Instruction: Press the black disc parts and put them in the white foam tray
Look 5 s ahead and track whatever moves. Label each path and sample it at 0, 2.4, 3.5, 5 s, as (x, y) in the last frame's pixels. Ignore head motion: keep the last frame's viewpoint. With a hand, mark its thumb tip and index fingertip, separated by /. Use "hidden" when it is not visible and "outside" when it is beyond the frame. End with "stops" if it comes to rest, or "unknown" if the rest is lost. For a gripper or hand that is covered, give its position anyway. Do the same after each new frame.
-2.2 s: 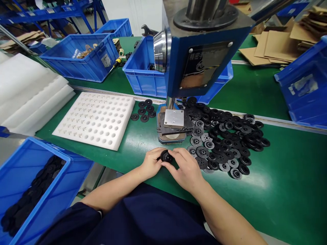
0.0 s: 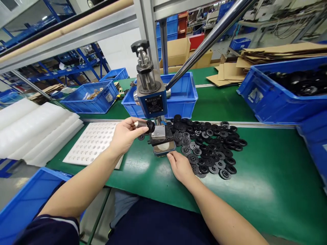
small metal motor: (142, 125) hidden hidden (159, 165)
flat black disc: (149, 126) (158, 126) (161, 125) (165, 163)
ridged black gear disc: (151, 127) (159, 129) (162, 127) (167, 163)
chrome press lever with red tip: (215, 35) (213, 133) (196, 125) (198, 60)
left hand: (150, 128)/(144, 123) (165, 126)/(163, 124) (167, 127)/(162, 128) (164, 168)/(164, 162)
right hand: (169, 154)/(168, 156) (265, 181)/(238, 169) (203, 147)/(210, 145) (171, 160)/(164, 160)

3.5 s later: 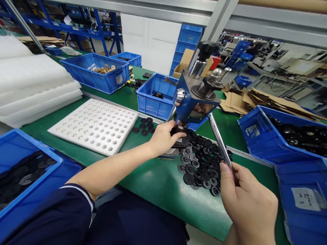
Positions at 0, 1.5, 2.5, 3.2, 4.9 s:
flat black disc: (179, 129) (164, 165) (160, 167) (169, 170) hidden
ridged black gear disc: (179, 131) (167, 166) (163, 167) (172, 172) hidden
chrome press lever with red tip: (221, 143) (255, 87) stops
left hand: (185, 133)/(178, 132) (162, 170)/(165, 164) (161, 165)/(163, 165) (164, 169)/(166, 165) unknown
right hand: (224, 165)/(225, 164) (172, 164)/(163, 162) (166, 168)/(163, 165) (172, 172)/(176, 173) (186, 151)/(189, 147)

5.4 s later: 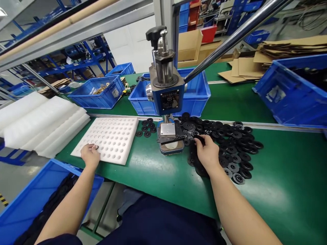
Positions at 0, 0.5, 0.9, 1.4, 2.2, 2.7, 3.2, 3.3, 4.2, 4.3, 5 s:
small metal motor: (96, 147) (119, 148) (167, 164) (164, 164) (160, 163) (161, 163) (162, 164) (162, 165) (160, 166) (160, 165) (159, 163)
flat black disc: (200, 140) (178, 159) (175, 159) (170, 161) (165, 160) (166, 160) (167, 161) (167, 161) (165, 161) (164, 161) (162, 158)
ridged black gear disc: hidden hidden hidden hidden hidden hidden hidden hidden (201, 142) (201, 141) (182, 164)
left hand: (94, 147)/(94, 147) (121, 142)/(120, 145) (171, 167)/(170, 161) (168, 166)/(168, 162) (166, 163)/(165, 162) (166, 164)/(167, 161) (167, 163)/(167, 165) (167, 163)/(167, 165) (168, 166)/(167, 168) (167, 165)/(167, 167) (165, 162)/(166, 165)
right hand: (195, 138)/(197, 136) (179, 160)/(177, 159) (175, 161)/(170, 159) (173, 170)/(163, 154) (190, 146)/(187, 139) (191, 142)/(192, 135) (195, 141)/(192, 133) (195, 141)/(192, 136) (198, 140)/(198, 139) (199, 140)/(199, 138) (183, 164)/(184, 163)

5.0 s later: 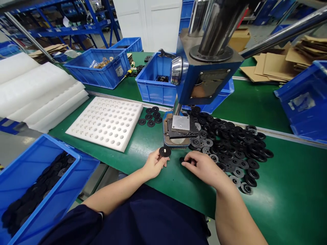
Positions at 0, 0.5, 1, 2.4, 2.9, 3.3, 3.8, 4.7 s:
small metal motor: (160, 156) (160, 155) (161, 158) hidden hidden (166, 158) (157, 155) (178, 111)
flat black disc: (165, 151) (164, 151) (166, 154) (167, 159) (169, 157) (171, 156) (167, 156) (180, 119)
ridged black gear disc: (184, 160) (181, 158) (181, 156) (169, 159) (171, 157) (173, 156) (170, 156) (180, 122)
left hand: (168, 155)/(167, 159) (168, 156)/(167, 158) (170, 158)/(167, 160) (167, 159)/(172, 161) (170, 159)/(167, 164) (173, 162)/(167, 162) (162, 158)/(160, 153) (187, 118)/(182, 111)
right hand: (185, 160)/(187, 159) (181, 163)/(180, 156) (179, 159)/(180, 155) (168, 163)/(167, 157) (170, 160)/(170, 154) (178, 152)/(174, 153) (181, 146)/(182, 156) (177, 147)/(179, 156)

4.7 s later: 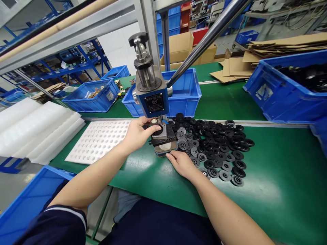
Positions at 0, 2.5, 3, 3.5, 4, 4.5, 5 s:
chrome press lever with red tip: (212, 35) hidden (206, 130) (200, 125) (200, 126) (190, 100) (180, 72)
small metal motor: (154, 122) (160, 123) (161, 122) (162, 121) (161, 121) (162, 145) (162, 166)
flat black disc: (157, 127) (161, 127) (162, 126) (163, 125) (163, 125) (161, 124) (166, 165)
ridged black gear disc: (158, 130) (161, 130) (162, 128) (163, 127) (163, 127) (162, 126) (168, 165)
left hand: (161, 126)/(158, 121) (166, 126)/(165, 124) (167, 126)/(163, 123) (170, 125)/(163, 122) (170, 125)/(159, 125) (171, 124)/(161, 123) (168, 169)/(167, 164)

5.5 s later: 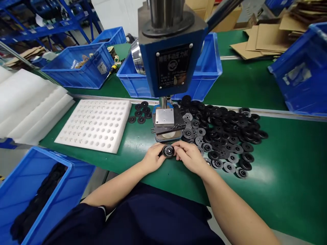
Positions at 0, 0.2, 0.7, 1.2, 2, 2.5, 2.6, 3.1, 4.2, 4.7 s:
small metal motor: (162, 152) (162, 152) (162, 152) (162, 151) (162, 151) (163, 152) (163, 152) (164, 152) (116, 101) hidden
flat black disc: (168, 151) (168, 151) (167, 151) (167, 151) (167, 150) (167, 149) (167, 150) (169, 152) (121, 100) hidden
ridged black gear disc: (169, 151) (169, 151) (169, 151) (170, 151) (168, 150) (168, 149) (169, 150) (171, 152) (124, 99) hidden
left hand: (168, 153)/(169, 149) (169, 153)/(170, 150) (168, 152)/(169, 150) (167, 151)/(168, 149) (166, 151)/(170, 148) (165, 152)/(168, 148) (164, 152)/(168, 148) (166, 152)/(170, 150) (115, 97)/(116, 103) unknown
right hand: (175, 147)/(170, 149) (174, 148)/(171, 149) (172, 148)/(171, 148) (172, 152)/(171, 148) (177, 147)/(173, 150) (172, 149)/(172, 149) (172, 149)/(171, 148) (174, 151)/(173, 152) (185, 136)/(185, 129) (185, 136)/(184, 130)

